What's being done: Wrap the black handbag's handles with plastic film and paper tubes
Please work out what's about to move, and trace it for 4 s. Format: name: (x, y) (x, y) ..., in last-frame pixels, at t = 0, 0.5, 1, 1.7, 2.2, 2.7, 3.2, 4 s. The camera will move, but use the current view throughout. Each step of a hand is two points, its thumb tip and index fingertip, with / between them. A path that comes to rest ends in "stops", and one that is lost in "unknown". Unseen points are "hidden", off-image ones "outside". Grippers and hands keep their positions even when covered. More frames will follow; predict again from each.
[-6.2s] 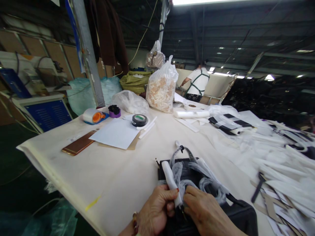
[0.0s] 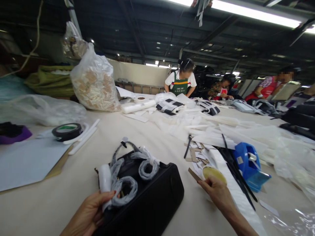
black handbag: (140, 195) (140, 201) (142, 194) (128, 178) (131, 181) (126, 181) (122, 183) (121, 186)
brown cardboard strip: (195, 176) (196, 178) (165, 164) (129, 189) hidden hidden hidden hidden
left hand: (119, 196)/(118, 192) (118, 195)/(119, 191) (116, 194)/(120, 187) (112, 194)/(119, 183) (112, 194)/(121, 177) (113, 196)/(119, 182) (113, 198)/(112, 192) (113, 199)/(114, 199)
right hand: (199, 180)/(207, 188) (196, 178)/(205, 186) (171, 174)/(173, 176) (131, 186)/(133, 193) (124, 190)/(124, 196) (113, 192)/(115, 195) (110, 191)/(113, 198) (98, 197)/(110, 200)

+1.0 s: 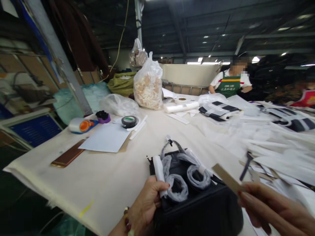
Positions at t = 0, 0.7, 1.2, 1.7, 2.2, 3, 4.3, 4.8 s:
black handbag: (196, 200) (182, 177) (184, 182) (181, 179) (178, 180) (178, 182) (175, 186) (176, 186)
brown cardboard strip: (228, 180) (181, 188) hidden hidden hidden hidden hidden hidden
left hand: (171, 188)/(171, 181) (169, 185)/(172, 178) (170, 186)/(173, 173) (169, 188)/(171, 177) (169, 190)/(168, 184) (170, 191)/(170, 191) (164, 191)/(155, 187) (164, 193)/(153, 188)
right hand: (242, 197)/(238, 199) (183, 186)/(185, 194) (175, 186)/(176, 193) (169, 185)/(171, 188) (166, 182)/(169, 190) (159, 183)/(167, 191) (160, 183)/(170, 194) (158, 184)/(168, 195)

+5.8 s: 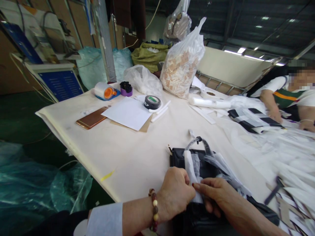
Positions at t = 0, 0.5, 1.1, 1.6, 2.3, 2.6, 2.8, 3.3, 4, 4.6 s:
black handbag: (216, 197) (215, 197) (215, 196) (214, 196) (212, 196) (212, 195) (211, 194) (209, 193) (208, 197) (208, 196)
left hand: (189, 192)/(191, 189) (192, 187)/(192, 189) (206, 192)/(199, 188) (204, 190)/(203, 184) (201, 192)/(203, 185) (200, 192)/(203, 186) (199, 191)/(202, 186) (200, 191)/(201, 187) (201, 192)/(205, 189) (199, 194)/(201, 189)
right hand: (191, 184)/(194, 197) (192, 182)/(198, 197) (194, 184)/(198, 196) (193, 180)/(200, 194) (197, 188)/(201, 195) (194, 189)/(200, 197) (195, 186)/(200, 197) (196, 186)/(201, 198) (201, 192)/(203, 200) (200, 191)/(203, 198)

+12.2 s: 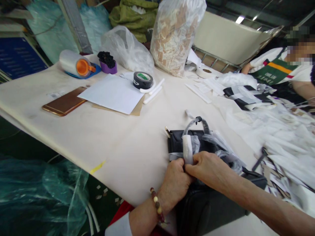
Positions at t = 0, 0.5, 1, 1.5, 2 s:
right hand: (190, 165)/(194, 172) (193, 169)/(198, 176) (196, 171)/(200, 179) (197, 172)/(201, 175) (198, 173)/(197, 172)

